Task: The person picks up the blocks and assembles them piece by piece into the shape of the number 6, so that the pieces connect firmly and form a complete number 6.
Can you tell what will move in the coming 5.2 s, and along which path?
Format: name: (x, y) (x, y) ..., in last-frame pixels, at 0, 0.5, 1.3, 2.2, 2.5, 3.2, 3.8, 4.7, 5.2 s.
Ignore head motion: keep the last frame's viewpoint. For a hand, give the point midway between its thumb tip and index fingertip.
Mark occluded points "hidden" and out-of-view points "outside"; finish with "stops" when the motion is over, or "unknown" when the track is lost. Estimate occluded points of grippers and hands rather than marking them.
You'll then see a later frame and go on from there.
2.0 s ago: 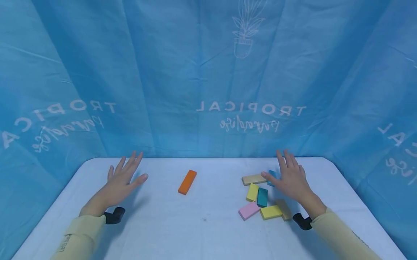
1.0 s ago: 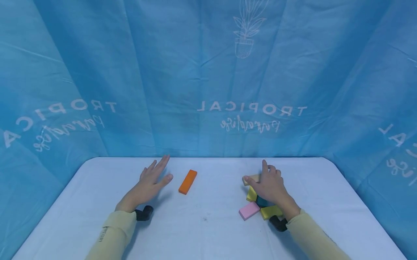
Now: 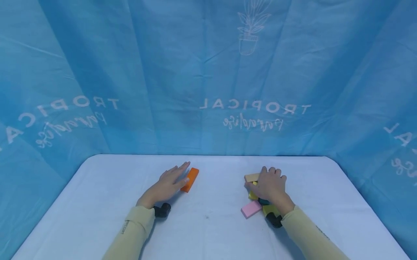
long natural wood block: (254, 177) (254, 177) (250, 176) (242, 170) (236, 168) (225, 164) (217, 162) (210, 158) (206, 158)
right hand: (251, 178) (251, 181) (247, 179) (238, 169) (232, 166) (221, 163) (214, 160) (207, 157) (202, 157)

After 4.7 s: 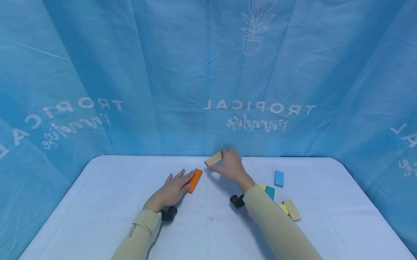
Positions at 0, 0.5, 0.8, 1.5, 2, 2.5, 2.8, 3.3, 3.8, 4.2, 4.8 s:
long natural wood block: (214, 159) (210, 159) (208, 159) stops
right hand: (210, 158) (206, 158) (204, 158) (201, 160) (200, 162) (201, 161) (203, 160) (204, 160) (204, 160) (209, 161) (226, 173)

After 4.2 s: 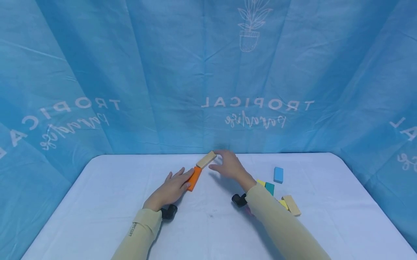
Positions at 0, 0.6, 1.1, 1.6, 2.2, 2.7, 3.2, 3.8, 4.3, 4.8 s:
yellow block: (261, 183) (261, 183) (261, 183) (261, 183) (261, 183) (261, 183) (258, 188) (254, 185) (248, 186) (237, 186)
left hand: (188, 176) (188, 176) (188, 175) (187, 169) (193, 166) stops
right hand: (208, 159) (225, 170) (245, 180) (254, 186) (254, 189) (252, 188) (251, 187) (248, 184) (241, 184) (230, 185)

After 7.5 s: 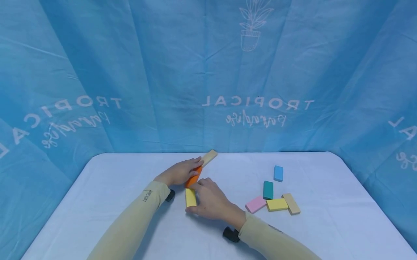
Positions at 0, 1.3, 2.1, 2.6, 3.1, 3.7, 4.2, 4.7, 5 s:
right hand: (184, 198) (183, 198) (183, 197) (182, 198) (181, 198) (193, 199) (209, 203) (230, 202) (240, 202)

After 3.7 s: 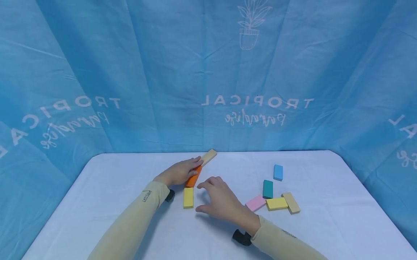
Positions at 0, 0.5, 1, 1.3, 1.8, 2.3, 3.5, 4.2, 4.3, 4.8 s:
right hand: (193, 198) (209, 202) (229, 202) (240, 201) (247, 201) (249, 203) (249, 205) (248, 205) (248, 204) (245, 204)

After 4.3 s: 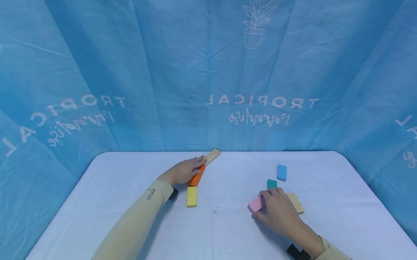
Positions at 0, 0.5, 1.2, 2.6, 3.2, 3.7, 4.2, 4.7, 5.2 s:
pink block: (257, 204) (254, 203) (246, 203) (223, 208) (215, 212) (210, 215) (206, 218) stops
right hand: (251, 204) (248, 203) (239, 202) (216, 206) (208, 211) (203, 215) (199, 217) stops

